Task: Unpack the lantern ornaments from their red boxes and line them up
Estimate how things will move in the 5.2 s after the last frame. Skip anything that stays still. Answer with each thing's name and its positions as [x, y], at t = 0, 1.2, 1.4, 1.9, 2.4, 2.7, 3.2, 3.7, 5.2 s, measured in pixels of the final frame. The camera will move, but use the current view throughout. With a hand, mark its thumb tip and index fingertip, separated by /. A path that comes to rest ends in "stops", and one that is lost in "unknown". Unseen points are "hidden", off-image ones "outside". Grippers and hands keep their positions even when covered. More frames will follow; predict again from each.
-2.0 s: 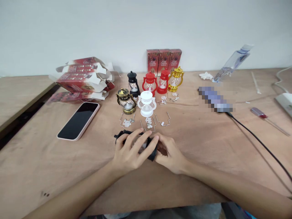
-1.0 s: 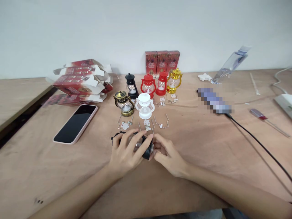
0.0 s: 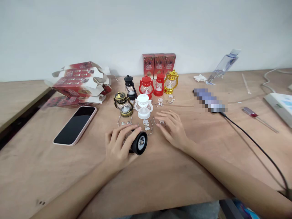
black round lantern: [134, 141] [137, 147] [137, 148] [137, 147] [137, 146] [136, 142] [136, 142] [135, 142] [139, 147]
silver button battery: hidden hidden hidden hidden [155, 160] [155, 160] [186, 164] hidden [157, 128]
left hand: [139, 140]/[140, 129] [144, 150]/[150, 138] [144, 150]/[151, 138] [145, 150]/[151, 138] [144, 149]/[148, 135] [142, 144]/[146, 131] [141, 144]/[145, 131] [141, 144]/[145, 131] [143, 148]/[151, 138]
right hand: [160, 125]/[156, 121] [153, 151]/[149, 158] [152, 151]/[148, 154] [151, 150]/[149, 152] [154, 147]/[150, 149] [152, 143]/[153, 145] [183, 155]/[182, 151] [169, 137]/[172, 139] [154, 155]/[154, 155]

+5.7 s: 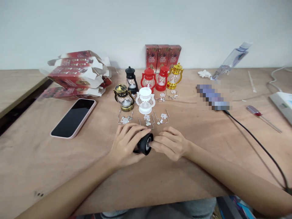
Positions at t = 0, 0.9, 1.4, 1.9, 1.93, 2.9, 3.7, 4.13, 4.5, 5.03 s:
black round lantern: [139, 142] [138, 138] [137, 139] [137, 138] [137, 138] [140, 138] [178, 99] [171, 98] [164, 98] [164, 98]
left hand: [145, 143]/[150, 131] [143, 140]/[146, 127] [145, 141]/[149, 131] [143, 139]/[147, 127] [143, 139]/[147, 126] [149, 147]/[159, 147] [145, 144]/[157, 138] [148, 150]/[157, 146] stops
right hand: [155, 145]/[152, 144] [157, 130]/[157, 131] [156, 148]/[152, 147] [160, 128]/[160, 129] [161, 124]/[162, 126] [159, 123]/[158, 120] [182, 87]/[179, 92] [168, 99]/[170, 92] [173, 95]/[169, 81] [170, 61]/[169, 51]

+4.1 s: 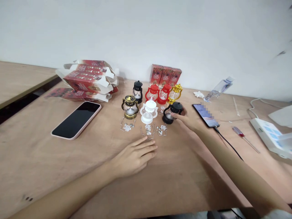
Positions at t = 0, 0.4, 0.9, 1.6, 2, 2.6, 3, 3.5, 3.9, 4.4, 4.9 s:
black round lantern: [172, 113] [166, 112] stops
red lantern box: [175, 77] [175, 77] [175, 77] [158, 75] [165, 59] [157, 135] [157, 134] [148, 129] [148, 128] [154, 129] [152, 125]
left hand: [148, 158]/[157, 155] [148, 159]/[156, 157] [147, 159]/[157, 157] [148, 161]/[156, 157] [147, 155]/[155, 151] [147, 146]/[140, 125] [148, 140]/[142, 124] [135, 126]/[138, 126] [135, 124]/[136, 125] [144, 142]/[140, 121] [142, 138]/[137, 118]
right hand: [170, 113]/[171, 107] [175, 110]/[172, 98] [173, 81]/[173, 74] [160, 79]/[161, 66] [167, 70]/[172, 52] [171, 138]/[168, 127] [180, 132]/[167, 127] [180, 128]/[179, 122] [177, 133]/[171, 131] [170, 134]/[169, 134] [180, 124]/[178, 126]

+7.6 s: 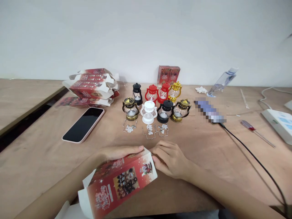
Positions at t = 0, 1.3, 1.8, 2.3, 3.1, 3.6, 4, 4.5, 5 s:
red lantern box: [121, 182] [121, 180] [127, 183] [125, 186] [128, 187] [125, 161] [104, 109] [88, 68] [85, 72]
right hand: [154, 156]/[150, 157] [155, 154]/[152, 153] [152, 148]/[155, 151] [159, 210]/[144, 163] [166, 191]/[166, 166] [176, 154]/[167, 141] [178, 140]/[175, 137] [179, 125]/[185, 118] [176, 118]/[192, 105]

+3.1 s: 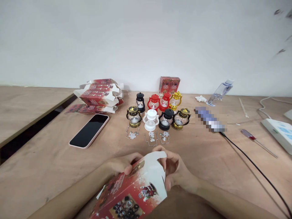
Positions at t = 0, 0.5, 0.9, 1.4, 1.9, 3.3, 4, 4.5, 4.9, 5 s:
red lantern box: [132, 192] [129, 166] [111, 117] [98, 80] [96, 83] stops
bronze round lantern: [181, 119] [181, 119] [181, 119] [181, 119] [181, 119] [183, 118] [200, 136] [160, 162] [156, 160] [155, 158]
thin wire lantern handle: hidden hidden hidden hidden hidden hidden [207, 119] [167, 135] [159, 136] [158, 136]
right hand: [169, 195]/[168, 172] [177, 161]/[169, 148] [179, 147]/[176, 145] [180, 132]/[186, 126] [177, 126]/[192, 114] [180, 121]/[178, 113] [203, 118]/[204, 123] [167, 134]/[167, 141] [160, 135]/[161, 141] [160, 134]/[161, 141]

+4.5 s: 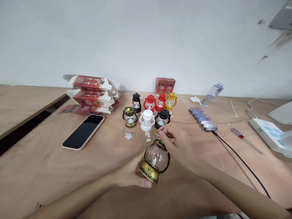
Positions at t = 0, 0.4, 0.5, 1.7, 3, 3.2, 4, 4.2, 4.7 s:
bronze round lantern: [156, 161] [151, 159] [150, 157] [153, 157] [158, 163] [159, 164] [152, 152] [152, 153] [145, 160]
thin wire lantern handle: [162, 135] [154, 136] [154, 136] hidden hidden hidden [184, 131] [186, 124] [176, 134]
left hand: [151, 189]/[158, 157] [143, 188]/[158, 160] [148, 176]/[156, 158] [150, 169]/[151, 154] [157, 179]/[156, 159] [158, 179]/[156, 158] [152, 161]/[147, 147] [151, 163]/[145, 153] [150, 170]/[142, 147]
right hand: [162, 134]/[162, 141] [156, 134]/[156, 141] [156, 134]/[157, 140] [161, 133]/[165, 143] [159, 139]/[169, 152] [161, 139]/[171, 153] [186, 122]/[183, 135] [188, 120]/[186, 126] [173, 133]/[174, 133]

